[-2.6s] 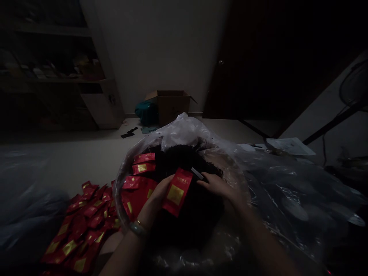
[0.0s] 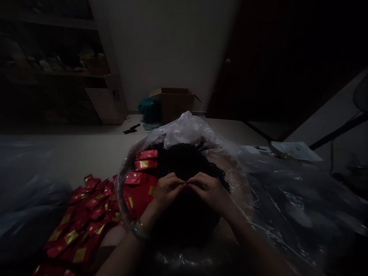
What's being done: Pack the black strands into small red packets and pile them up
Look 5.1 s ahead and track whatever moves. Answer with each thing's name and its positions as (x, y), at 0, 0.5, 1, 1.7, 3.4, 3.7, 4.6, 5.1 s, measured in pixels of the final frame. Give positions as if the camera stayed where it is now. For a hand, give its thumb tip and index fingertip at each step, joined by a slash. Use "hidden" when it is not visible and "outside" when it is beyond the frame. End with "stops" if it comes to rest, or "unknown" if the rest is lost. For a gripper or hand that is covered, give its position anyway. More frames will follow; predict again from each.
small red packet with gold label: (186, 192) (191, 196) (189, 191) (185, 188) (172, 181) (180, 189) (182, 190) (183, 190)
black handheld heat sealer: (203, 192) (203, 192) (203, 192) hidden (211, 172) (223, 179) stops
left hand: (186, 184)/(186, 186) (186, 183)/(189, 186) (183, 180)/(187, 180) (178, 179)/(174, 162) (171, 176)/(171, 170) (181, 182)/(179, 177) (181, 182)/(183, 178) (183, 182)/(183, 178)
right hand: (191, 184)/(187, 186) (195, 184)/(197, 186) (193, 182)/(194, 183) (191, 179)/(195, 175) (200, 174)/(198, 161) (189, 179)/(184, 166) (190, 177)/(191, 169) (193, 175)/(191, 170)

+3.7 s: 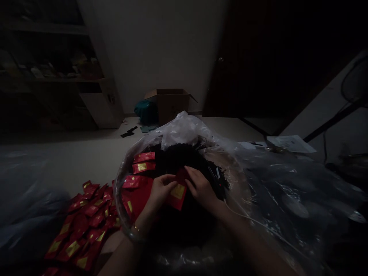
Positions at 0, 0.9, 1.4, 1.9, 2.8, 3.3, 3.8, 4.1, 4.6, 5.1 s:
small red packet with gold label: (178, 189) (181, 191) (182, 191) (182, 191) (183, 186) (187, 183) (183, 184) (184, 183) (168, 173) (168, 172)
left hand: (179, 182)/(177, 178) (179, 182)/(181, 179) (181, 183)/(181, 179) (180, 182)/(181, 178) (174, 174)/(178, 178) (184, 190)/(183, 173) (182, 189)/(183, 176) (181, 188)/(183, 176) (174, 178)/(166, 163) (170, 176)/(166, 163)
right hand: (187, 179)/(181, 166) (188, 177)/(188, 169) (190, 175)/(188, 170) (190, 177)/(187, 172) (183, 184)/(179, 189) (191, 173)/(179, 181) unknown

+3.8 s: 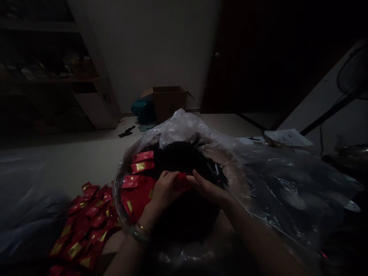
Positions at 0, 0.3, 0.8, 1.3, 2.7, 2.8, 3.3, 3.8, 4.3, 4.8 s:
small red packet with gold label: (182, 182) (182, 182) (167, 172) (166, 171) (171, 182) (172, 182) (174, 178) stops
handful of black strands: hidden hidden hidden hidden (182, 181) (188, 179) (182, 165) (174, 166) (174, 172) hidden
left hand: (181, 187)/(181, 175) (179, 187)/(181, 174) (173, 176)/(164, 162) (168, 174)/(164, 162) (163, 179)/(167, 179) (164, 178)/(167, 178) (170, 179)/(175, 177) (169, 179)/(171, 181) (172, 179)/(174, 180) (171, 177)/(175, 177)

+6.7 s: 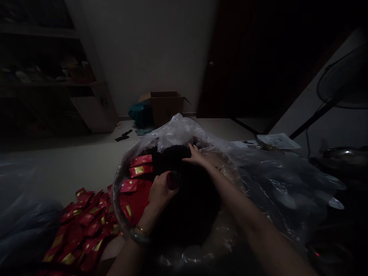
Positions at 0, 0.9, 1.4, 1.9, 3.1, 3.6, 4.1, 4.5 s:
small red packet with gold label: (173, 181) (175, 182) (176, 184) (179, 188) (181, 190) (177, 184) (178, 186) (181, 188)
left hand: (174, 186)/(171, 173) (176, 185)/(174, 175) (177, 189)/(175, 176) (184, 198)/(182, 185) (189, 201)/(188, 186) (187, 191)/(182, 179) (187, 195)/(185, 182) (190, 197)/(188, 185)
right hand: (183, 161)/(188, 145) (185, 175)/(176, 169) (178, 191)/(174, 180) (185, 192)/(182, 188) (188, 182)/(186, 181) (187, 185)/(181, 174) (195, 181)/(198, 181) (188, 198)/(184, 190)

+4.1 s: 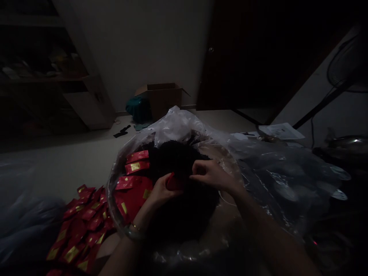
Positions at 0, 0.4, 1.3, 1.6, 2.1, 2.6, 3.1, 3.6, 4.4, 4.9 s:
left hand: (183, 192)/(181, 178) (186, 194)/(184, 180) (185, 189)/(181, 176) (183, 189)/(179, 176) (178, 180)/(177, 176) (177, 179)/(176, 180) (176, 178)/(176, 179) (171, 175)/(171, 177) (185, 189)/(181, 182) (182, 184)/(178, 178)
right hand: (190, 177)/(194, 177) (184, 195)/(179, 186) (182, 187)/(179, 181) (191, 172)/(194, 172) (181, 183)/(179, 182) (177, 190)/(180, 193) (179, 189)/(178, 187) (178, 180)/(175, 169) (179, 174)/(179, 176) (207, 177)/(206, 164)

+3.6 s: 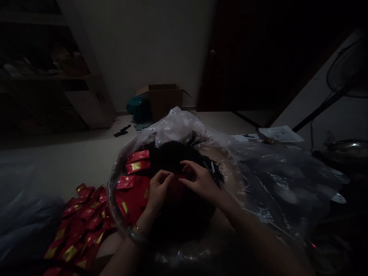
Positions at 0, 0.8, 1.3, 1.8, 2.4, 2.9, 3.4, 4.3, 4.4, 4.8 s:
black handheld heat sealer: (213, 169) (213, 169) (211, 169) (211, 160) (183, 179) (184, 178) stops
left hand: (173, 175)/(172, 178) (186, 189)/(182, 182) (184, 184)/(179, 178) (184, 184)/(180, 179) (188, 190)/(185, 184) (189, 191)/(186, 184) (187, 189)/(185, 184) (189, 192)/(186, 188) stops
right hand: (180, 181)/(177, 169) (181, 174)/(180, 176) (208, 178)/(206, 165) (208, 162)/(207, 155) (185, 185)/(181, 176) (187, 184)/(183, 176) (186, 183)/(182, 179) (184, 181)/(181, 176) (185, 181)/(182, 177) (184, 181)/(182, 180)

